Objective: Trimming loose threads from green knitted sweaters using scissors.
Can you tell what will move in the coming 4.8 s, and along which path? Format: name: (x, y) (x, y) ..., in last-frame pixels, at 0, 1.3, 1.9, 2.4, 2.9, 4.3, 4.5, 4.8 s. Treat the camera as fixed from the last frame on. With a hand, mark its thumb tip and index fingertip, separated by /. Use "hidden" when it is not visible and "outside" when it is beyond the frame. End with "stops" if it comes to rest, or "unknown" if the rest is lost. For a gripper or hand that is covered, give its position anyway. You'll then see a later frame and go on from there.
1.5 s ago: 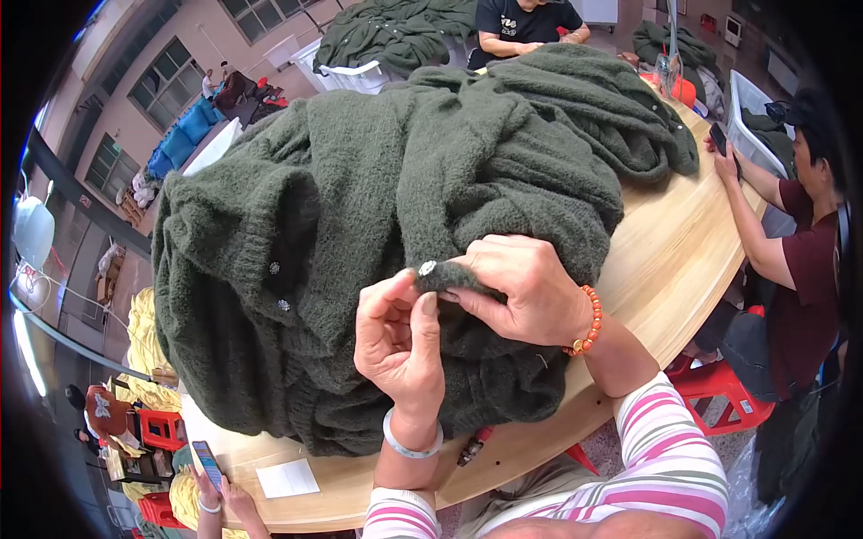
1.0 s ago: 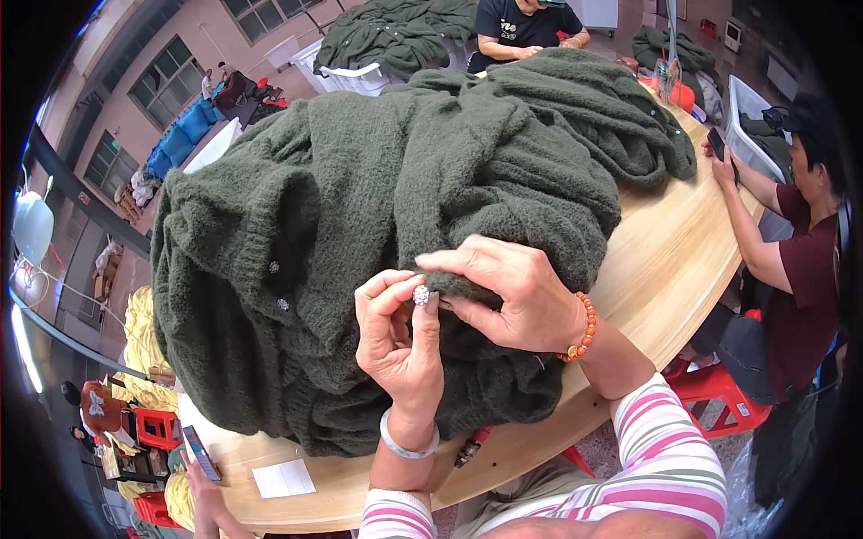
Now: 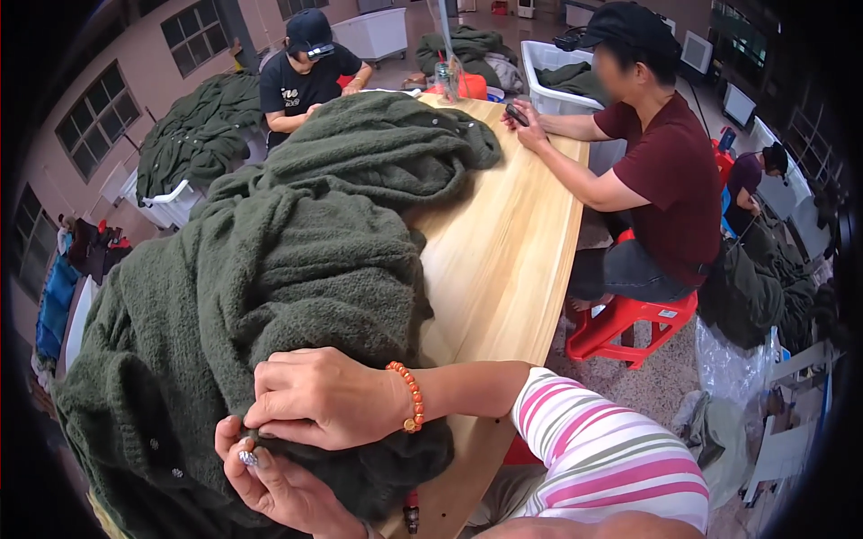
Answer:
green knitted sweater with jeweled buttons: (317, 296) (332, 291) (322, 302) (323, 296) (218, 357) (225, 398) (207, 422) (264, 344)
left hand: (253, 459)/(242, 440) (196, 490)/(196, 472) (213, 471)/(179, 484) (209, 475)/(185, 470) (235, 454)/(227, 449) (383, 388)/(278, 365) (359, 397)/(285, 356) (326, 431)/(295, 404)
right hand: (272, 431)/(258, 418) (283, 449)/(280, 434) (288, 445)/(289, 432) (295, 431)/(293, 421) (319, 400)/(327, 390) unknown

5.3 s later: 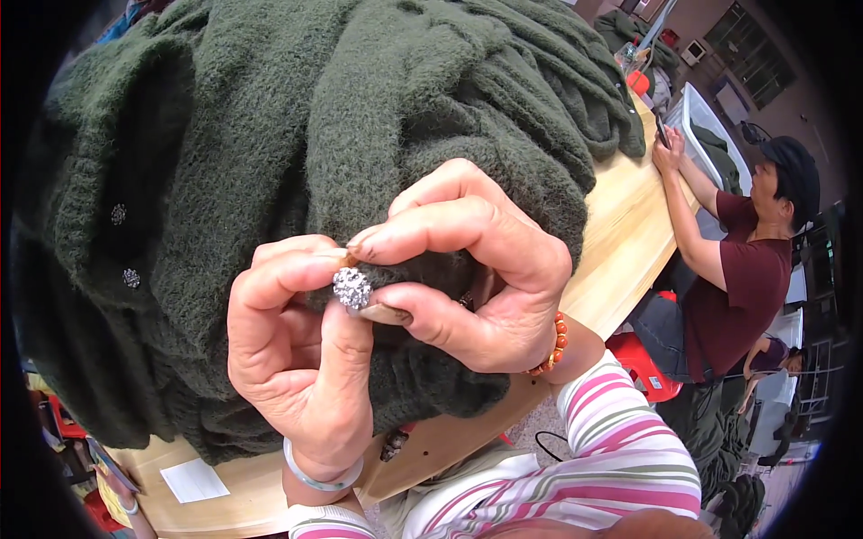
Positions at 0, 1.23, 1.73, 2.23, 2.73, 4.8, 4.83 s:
green knitted sweater with jeweled buttons: (438, 141) (399, 96) (394, 94) (400, 154) (430, 140) stops
left hand: (364, 302)/(328, 259) (456, 257)/(440, 227) (390, 262)/(377, 245) (153, 336)/(150, 307) (179, 283)/(181, 256) unknown
right hand: (379, 307)/(377, 244) (510, 204)/(497, 200) (476, 234)/(453, 180) (396, 287)/(376, 235) (414, 252)/(402, 210) (379, 222)/(412, 90) unknown

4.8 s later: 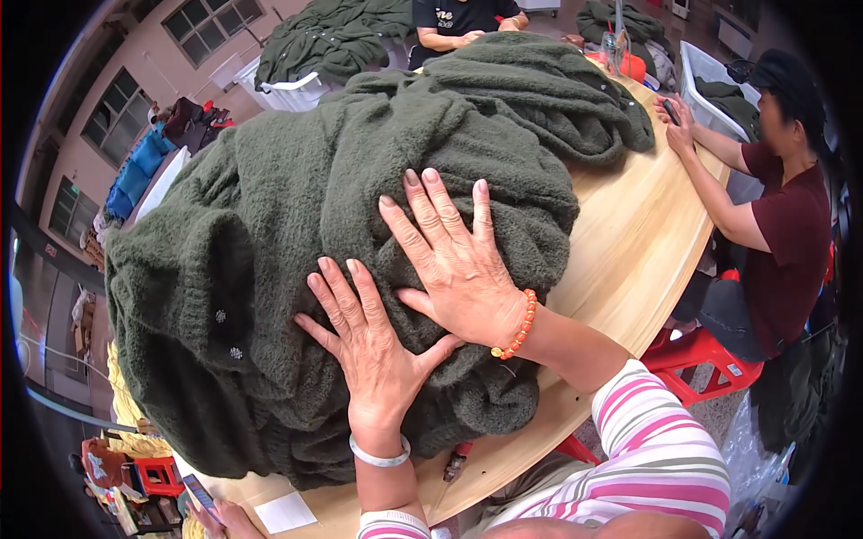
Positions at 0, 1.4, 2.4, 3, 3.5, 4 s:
left hand: (458, 337)/(349, 260) (385, 339)/(316, 291) (418, 322)/(358, 267) (447, 287)/(418, 236) (397, 317)/(367, 273) (436, 309)/(390, 268)

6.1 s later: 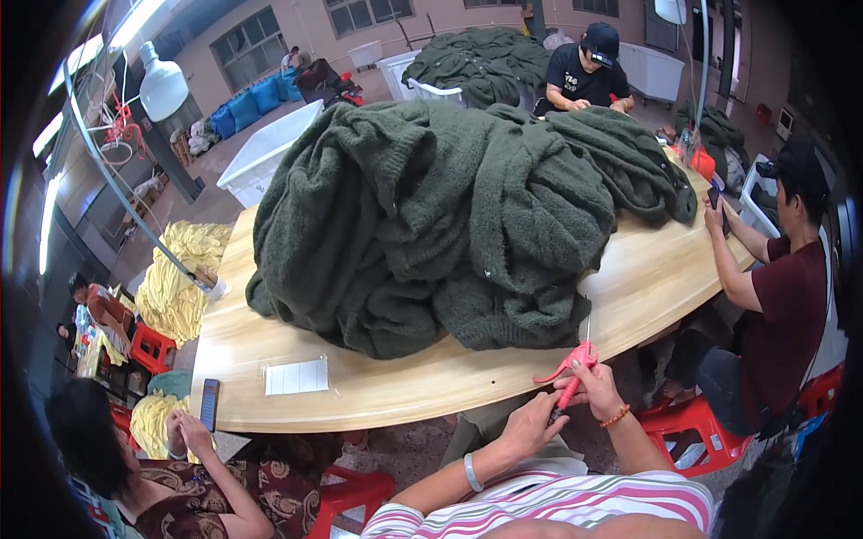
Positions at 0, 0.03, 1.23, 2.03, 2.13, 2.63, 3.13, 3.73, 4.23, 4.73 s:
red air blow gun with metal nozzle: (577, 368) (576, 368) (589, 331) (636, 199) (615, 153) (524, 173) (527, 177) (526, 179) (593, 204) (611, 248)
left hand: (567, 417)/(561, 392) (567, 417)/(562, 392) (548, 380)/(556, 353) (529, 283)/(520, 247) (523, 255)/(506, 213) (499, 283)/(482, 249) (492, 284)/(477, 247) (482, 281)/(470, 245) (474, 279)/(462, 245) (472, 276)/(462, 241)
right hand: (577, 359)/(566, 367) (578, 360)/(566, 368) (592, 342)/(584, 332) (608, 228)/(601, 219) (587, 181)/(584, 171) (514, 191)/(513, 193) (509, 188)/(514, 194) (505, 193)/(506, 199) (564, 216)/(559, 228) (584, 256)/(576, 260)

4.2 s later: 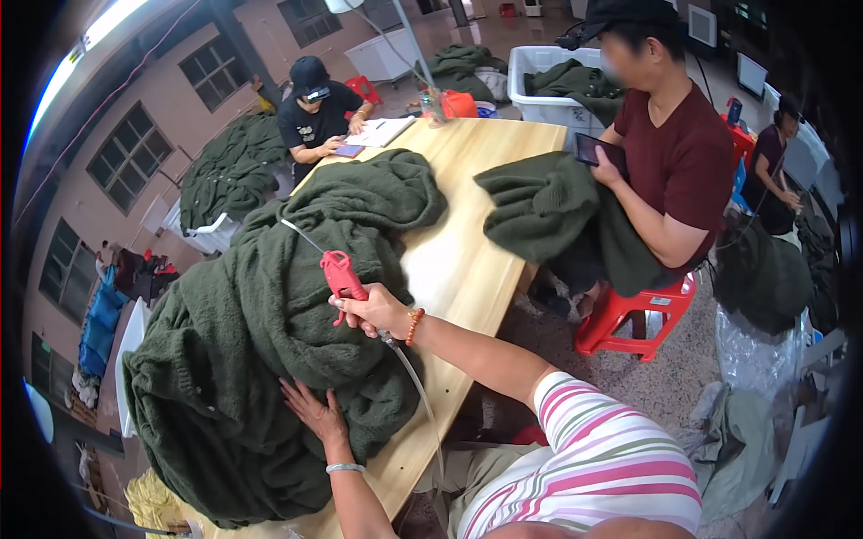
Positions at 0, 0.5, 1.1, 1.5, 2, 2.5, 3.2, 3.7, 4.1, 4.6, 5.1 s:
green knitted sweater with jeweled buttons: (164, 380) (164, 380) (164, 380) (164, 380) (164, 380) (164, 380) (164, 380) (164, 380) (167, 384) (228, 474) (268, 493)
red air blow gun with metal nozzle: (341, 278) (394, 291) (413, 310) (414, 309) (415, 307) (408, 308) (417, 308) (424, 309) (424, 306) (428, 303) (460, 285)
right hand: (333, 302)/(340, 313) (383, 311)/(383, 317) (400, 325)/(397, 331) (402, 325)/(400, 329) (401, 324)/(404, 331) (396, 323)/(399, 332) (408, 321)/(409, 329) (414, 320)/(416, 324) (414, 320)/(416, 325) (417, 315)/(415, 317) (442, 304)/(437, 303)

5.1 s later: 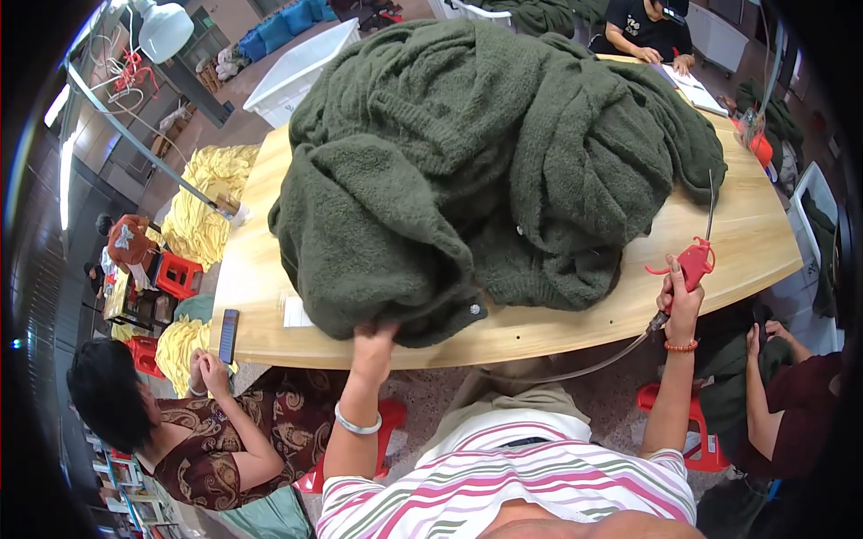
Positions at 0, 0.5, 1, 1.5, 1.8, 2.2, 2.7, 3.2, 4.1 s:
green knitted sweater with jeweled buttons: (375, 243) (371, 290) (368, 309) (363, 308) (362, 311) (369, 311) (373, 310) stops
red air blow gun with metal nozzle: (692, 267) (591, 276) (526, 284) (534, 295) (541, 307) (537, 323) (521, 334) (492, 347) (492, 336)
left hand: (390, 317)/(387, 309) (443, 280)/(399, 244) (306, 251)/(302, 242) (358, 320)/(365, 306) (403, 323)/(417, 311) (377, 290)/(339, 283) (345, 323)/(357, 307) (383, 299)/(381, 299) (377, 294)/(374, 281)
right hand: (671, 262)/(664, 256) (576, 284)/(576, 266) (521, 296)/(516, 275) (529, 308)/(522, 292) (544, 319)/(534, 306) (540, 332)/(531, 317) (525, 340)/(516, 326) (503, 354)/(496, 339) (504, 345)/(502, 333)

